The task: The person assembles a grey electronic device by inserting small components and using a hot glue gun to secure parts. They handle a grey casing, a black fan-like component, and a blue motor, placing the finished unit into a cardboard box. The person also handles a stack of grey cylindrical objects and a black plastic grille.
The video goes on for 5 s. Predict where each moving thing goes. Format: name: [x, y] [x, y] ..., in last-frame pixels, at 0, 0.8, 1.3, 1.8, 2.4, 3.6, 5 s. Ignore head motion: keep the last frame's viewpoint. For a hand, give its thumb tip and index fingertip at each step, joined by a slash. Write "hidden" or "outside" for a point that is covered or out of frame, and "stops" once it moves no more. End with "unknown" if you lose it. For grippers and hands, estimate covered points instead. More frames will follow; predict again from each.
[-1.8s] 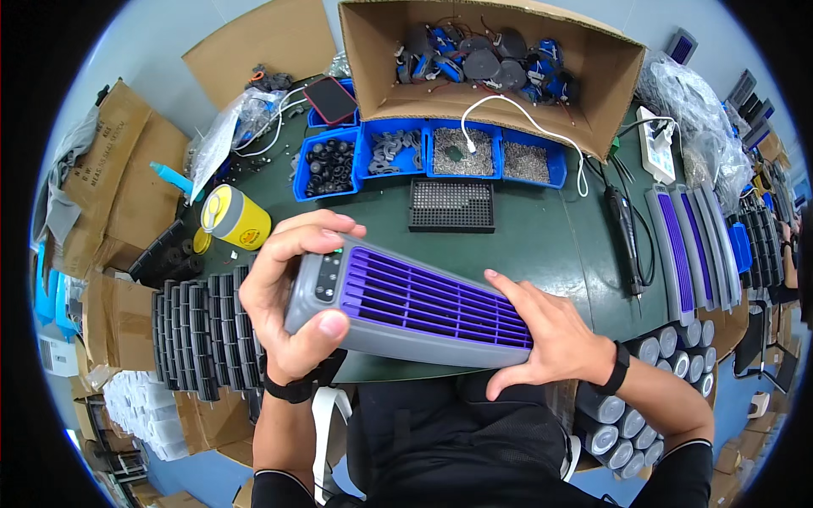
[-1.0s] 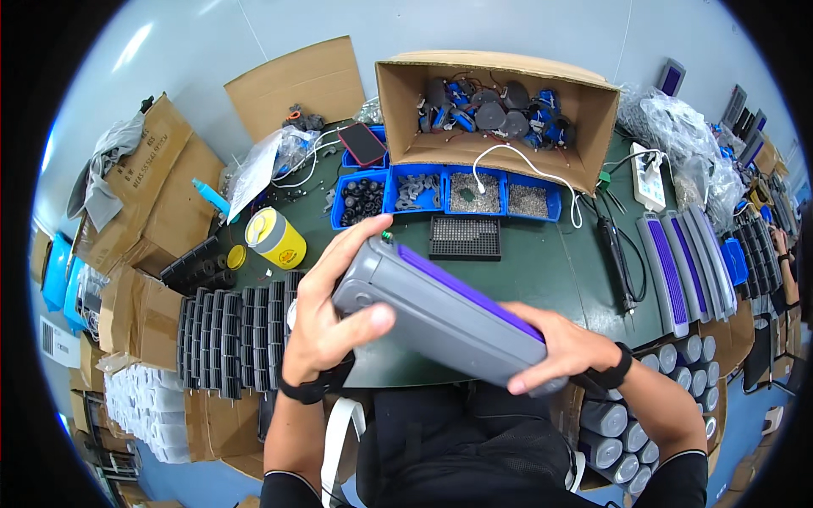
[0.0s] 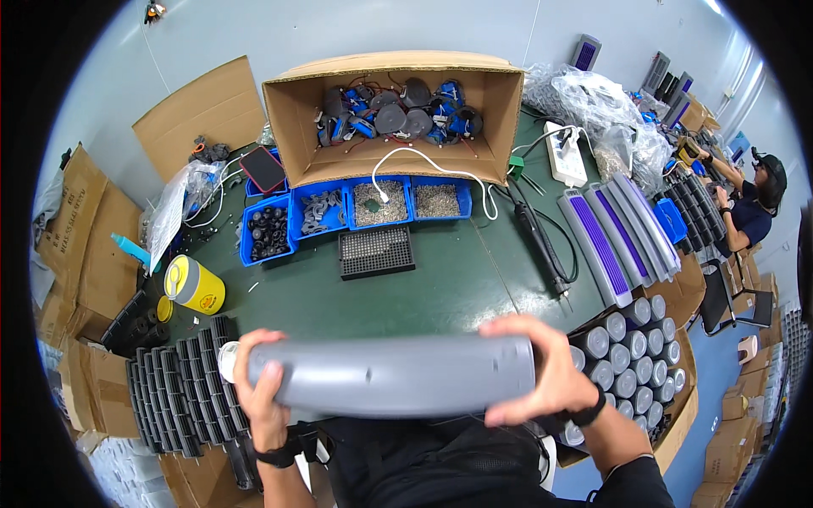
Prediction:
grey tower fan with purple grille: [394, 376] [414, 311] [412, 305] [416, 316] [410, 315] [409, 308] [409, 308]
pinch of small screws: hidden hidden hidden hidden [386, 202] [441, 367] [415, 366]
left hand: [274, 366]/[272, 338] [325, 288]/[324, 297] [353, 245]/[344, 243] [394, 214]/[392, 208] [389, 202]/[390, 202] [432, 362]/[435, 350] [411, 366]/[404, 357]
right hand: [486, 411]/[485, 326] [476, 258]/[477, 244] [528, 261]/[503, 257] [523, 272]/[504, 267] [512, 273]/[500, 268] [444, 368]/[442, 358] [420, 371]/[420, 365]

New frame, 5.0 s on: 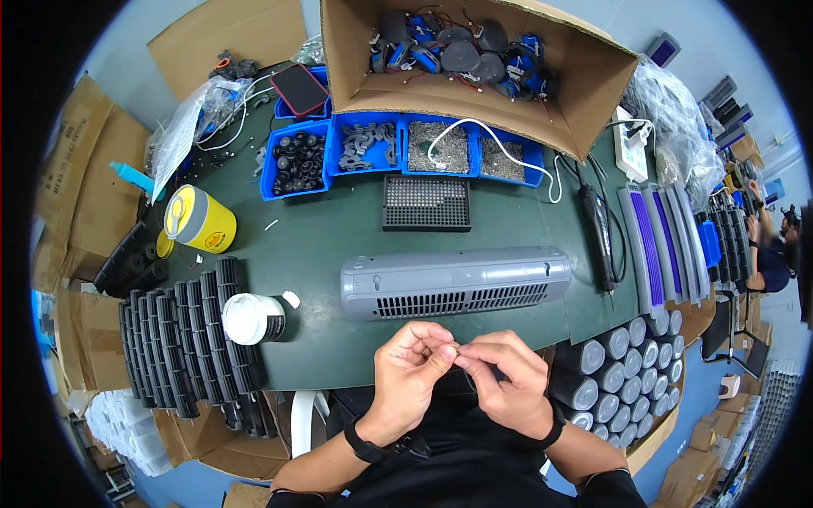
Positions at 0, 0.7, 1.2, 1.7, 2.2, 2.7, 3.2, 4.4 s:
pinch of small screws: [456, 349] [438, 349] [435, 358] [416, 370] [356, 348] [343, 281] [371, 257] hidden
left hand: [451, 348]/[444, 336] [432, 346]/[437, 338] [431, 354]/[423, 327] [413, 364]/[408, 335] [349, 345]/[337, 328] [338, 286]/[331, 263] [369, 251]/[374, 232] [451, 257]/[446, 239]
right hand: [461, 356]/[465, 351] [477, 313]/[477, 309] [458, 342]/[459, 331] [425, 370]/[421, 363] [397, 314]/[393, 308] [432, 337]/[426, 332] [506, 319]/[516, 320] [497, 323]/[509, 325]

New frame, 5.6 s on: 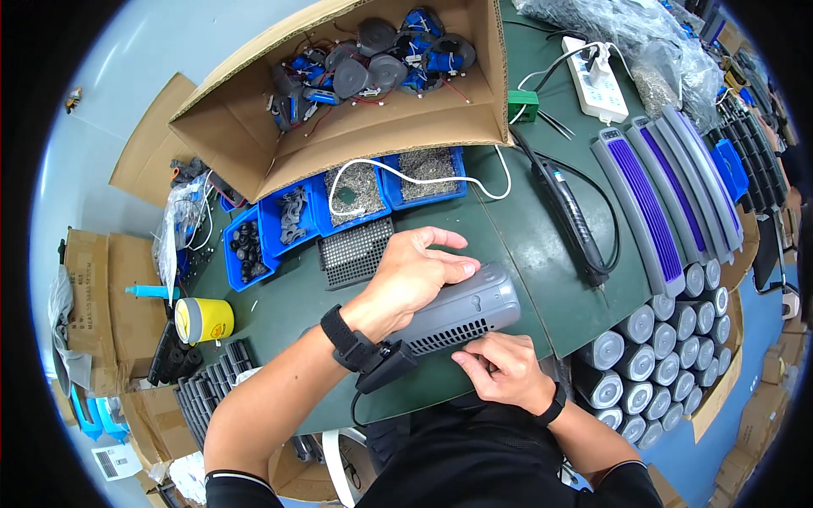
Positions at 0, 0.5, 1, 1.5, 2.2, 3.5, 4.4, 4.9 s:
grey tower fan with purple grille: [429, 320] [422, 317] [449, 304] [446, 299] [448, 297] [444, 302] [457, 297] [456, 298]
black corded electric screwdriver: [572, 218] [572, 218] [628, 211] [621, 323] [583, 310] [573, 295] [537, 340] [501, 329]
left hand: [471, 268]/[461, 244] [417, 345]/[395, 289] [448, 343]/[409, 274] [455, 340]/[404, 264] [457, 340]/[406, 267] [457, 341]/[406, 270] [388, 298]/[363, 266] [394, 298]/[377, 274]
right hand: [458, 356]/[472, 356] [560, 281]/[564, 259] [614, 245]/[632, 201] [655, 298]/[659, 264] [538, 274]/[563, 264] [522, 283]/[549, 263] [510, 316]/[534, 291] [444, 314]/[475, 289]

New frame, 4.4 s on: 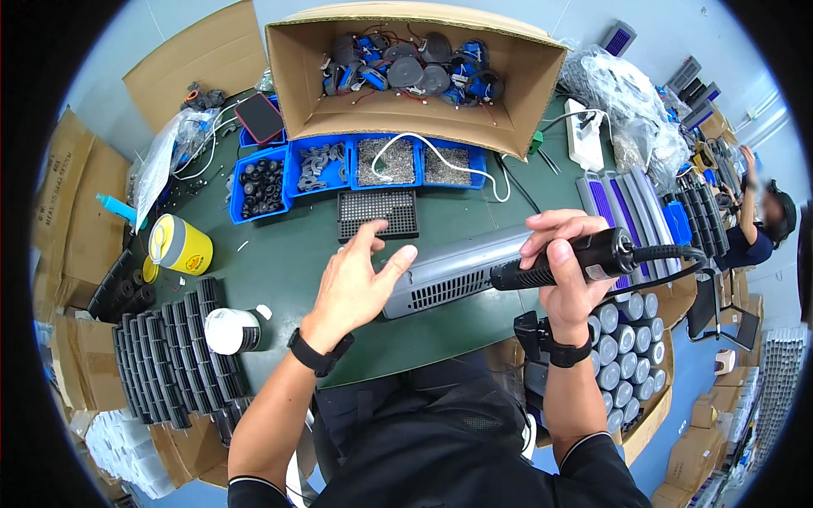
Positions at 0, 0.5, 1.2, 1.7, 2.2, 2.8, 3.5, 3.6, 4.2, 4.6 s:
grey tower fan with purple grille: [455, 271] [449, 274] [448, 274] [456, 265] [422, 278] [418, 279] [457, 282] [452, 275] [445, 273] [435, 280]
black corded electric screwdriver: [563, 263] [536, 255] [533, 254] [469, 293] [430, 278] [417, 287] [412, 229] [404, 214] [386, 209] [385, 229]
left hand: [405, 253]/[379, 226] [406, 257]/[385, 239] [408, 258]/[387, 242] [413, 255]/[392, 243] [416, 257]/[395, 242] [418, 258]/[396, 243] [415, 290]/[385, 246] [422, 303]/[384, 249] [423, 307]/[387, 248] [426, 310]/[388, 242]
right hand: [550, 242]/[561, 232] [496, 243]/[521, 228] [495, 240]/[519, 229] [476, 290]/[497, 252] [397, 271]/[421, 244] [385, 288]/[412, 253] [408, 221]/[440, 183] [392, 205]/[415, 178] [366, 212]/[383, 188] [366, 242]/[389, 207]

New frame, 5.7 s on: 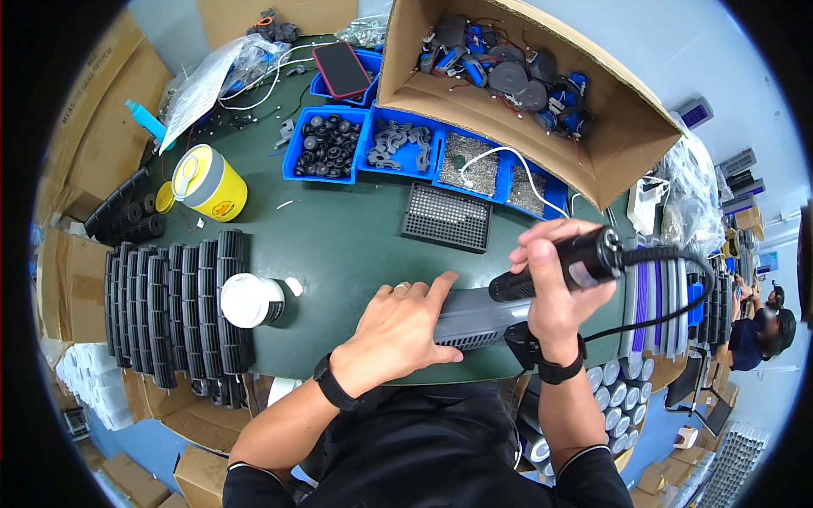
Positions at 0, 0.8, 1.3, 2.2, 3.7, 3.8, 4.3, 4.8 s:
grey tower fan with purple grille: [473, 319] [471, 319] [466, 319] [457, 320] [458, 320] [459, 320] [452, 349] [459, 351]
black corded electric screwdriver: [556, 267] [554, 272] [553, 276] [619, 268] [598, 272] [604, 277] [607, 276] [594, 261]
right hand: [524, 239]/[548, 234] [509, 255]/[547, 238] [510, 264]/[544, 244] [622, 235]/[622, 230] [569, 250]/[592, 245] [589, 256]/[605, 248] [622, 231]/[611, 239] [562, 304]/[565, 271]

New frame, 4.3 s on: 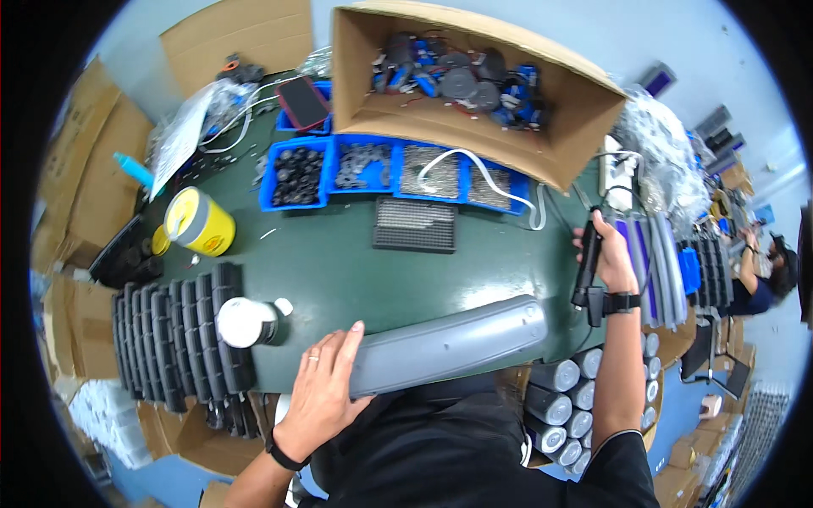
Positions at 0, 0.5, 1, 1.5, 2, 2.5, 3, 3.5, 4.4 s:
grey tower fan with purple grille: [434, 348] [453, 346] [450, 318] [454, 315] [451, 329] [608, 448] [557, 474] [539, 478] [488, 461]
black corded electric screwdriver: [588, 258] [570, 245] stops
left hand: [365, 397]/[355, 325] [367, 389]/[341, 320] [321, 298]/[348, 320] [319, 299]/[348, 320] [313, 294]/[349, 321] [426, 350]/[431, 340] [426, 352]/[427, 342] outside/[596, 482] outside/[583, 486]
right hand: [596, 211]/[588, 221] [540, 291]/[539, 258] [518, 323]/[513, 280] [521, 319]/[514, 280] [532, 350]/[529, 305] [627, 507]/[672, 476] [577, 496]/[606, 485] [564, 501]/[599, 490] [552, 462]/[519, 450]

